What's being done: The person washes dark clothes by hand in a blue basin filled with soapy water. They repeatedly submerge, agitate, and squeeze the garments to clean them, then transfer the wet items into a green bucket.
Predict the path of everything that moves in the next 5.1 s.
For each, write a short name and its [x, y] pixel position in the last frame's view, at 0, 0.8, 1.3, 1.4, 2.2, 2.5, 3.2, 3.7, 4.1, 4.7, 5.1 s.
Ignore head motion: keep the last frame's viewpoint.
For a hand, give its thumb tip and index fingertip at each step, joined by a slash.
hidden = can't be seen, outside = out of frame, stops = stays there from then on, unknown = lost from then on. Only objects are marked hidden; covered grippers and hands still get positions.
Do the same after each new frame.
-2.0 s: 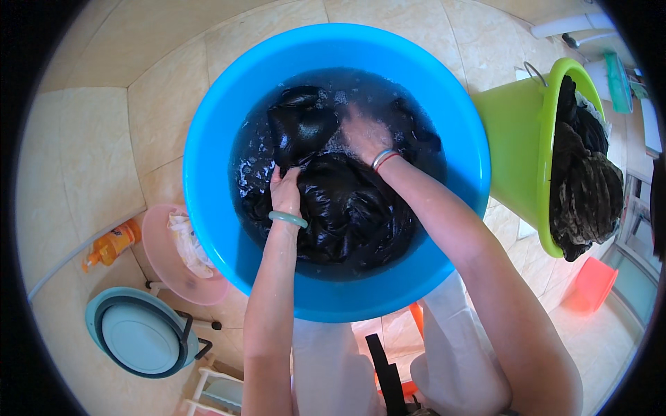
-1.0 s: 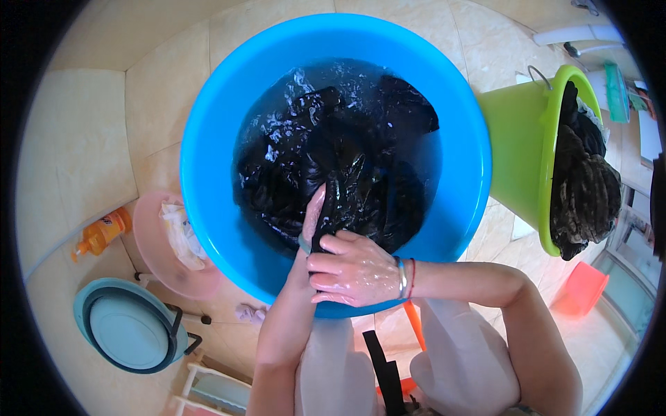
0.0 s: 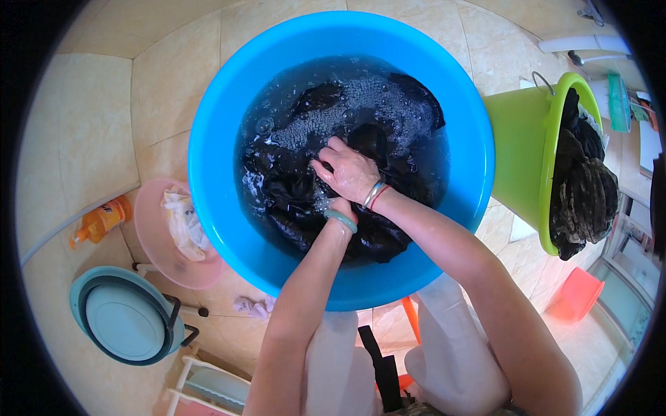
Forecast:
left hand: [340, 174]/[349, 175] [340, 198]/[354, 183] [323, 151]/[359, 149] [322, 162]/[348, 154] [330, 159]/[347, 159] [332, 169]/[354, 164] [331, 164]/[346, 160] [329, 166]/[347, 159] [326, 169]/[344, 162] [325, 166]/[345, 160] [332, 164]/[347, 162]
right hand: [315, 167]/[325, 164] [332, 247]/[345, 238] [332, 225]/[340, 209] [321, 210]/[328, 206] [323, 144]/[327, 144] [329, 217]/[337, 212] [324, 169]/[327, 165] [325, 194]/[333, 195] [323, 192]/[331, 193] [315, 182]/[324, 183] [333, 142]/[337, 144]

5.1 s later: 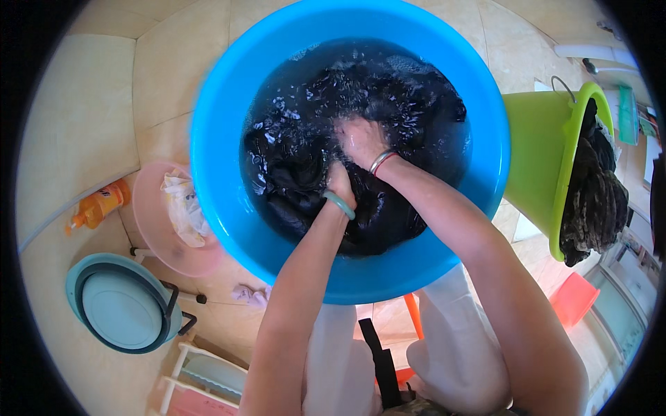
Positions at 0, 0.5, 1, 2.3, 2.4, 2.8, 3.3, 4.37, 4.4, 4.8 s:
left hand: [336, 153]/[351, 151] [340, 151]/[355, 148] [331, 149]/[343, 153] [329, 152]/[344, 151] [328, 149]/[341, 150] [329, 145]/[342, 146] [331, 146]/[345, 145] [343, 156]/[328, 138] [341, 155]/[326, 138] [312, 142]/[332, 131]
right hand: [338, 131]/[342, 133] [332, 162]/[342, 165] [337, 132]/[342, 134] [334, 130]/[339, 134] [332, 131]/[337, 134] [334, 129]/[340, 132] [337, 128]/[342, 133] [366, 149]/[363, 120] [365, 148]/[359, 121] [325, 224]/[324, 211]

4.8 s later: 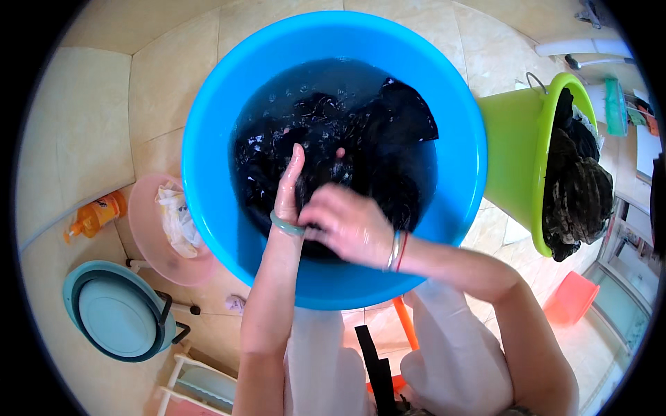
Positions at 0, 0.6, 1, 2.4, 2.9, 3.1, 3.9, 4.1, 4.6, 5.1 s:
wet black garment: [333, 172] [329, 175] [328, 177] [325, 162] [336, 177] [344, 180] [368, 176] [364, 184] [350, 201] [374, 206]
left hand: [299, 151]/[319, 141] [306, 158]/[319, 154] [291, 150]/[286, 135] [290, 223]/[281, 202] [279, 227]/[268, 225] [304, 248]/[294, 246] [323, 244]/[315, 235] [296, 239]/[285, 236] [344, 318]/[331, 306] [345, 264]/[341, 234]
right hand: [311, 228]/[309, 215] [307, 173]/[320, 177] [347, 150]/[348, 132] [346, 196]/[358, 182] [444, 175]/[443, 191] [466, 183]/[473, 199] [494, 158]/[481, 126] [493, 170]/[484, 162] [381, 181]/[377, 160] [553, 204]/[536, 213]

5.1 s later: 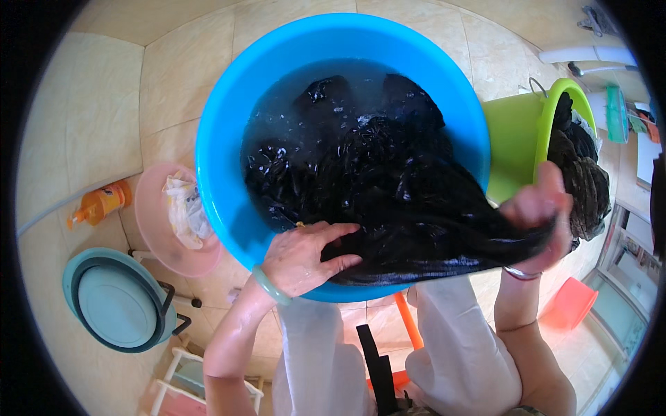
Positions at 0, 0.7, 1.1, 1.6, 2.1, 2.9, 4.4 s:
wet black garment: [385, 198] [356, 183] [371, 186] [393, 181] [346, 185] [342, 177] [339, 173]
left hand: [353, 255]/[349, 226] [364, 266]/[373, 260] [366, 190]/[359, 165] [307, 191]/[281, 156] [351, 237]/[358, 209] [310, 151]/[296, 120] [298, 139]/[295, 125]
right hand: [551, 193]/[536, 202] [398, 179]/[395, 158] [407, 186]/[414, 174] [553, 190]/[538, 146] [410, 175]/[420, 125] [333, 140]/[335, 119] [311, 168]/[313, 160]

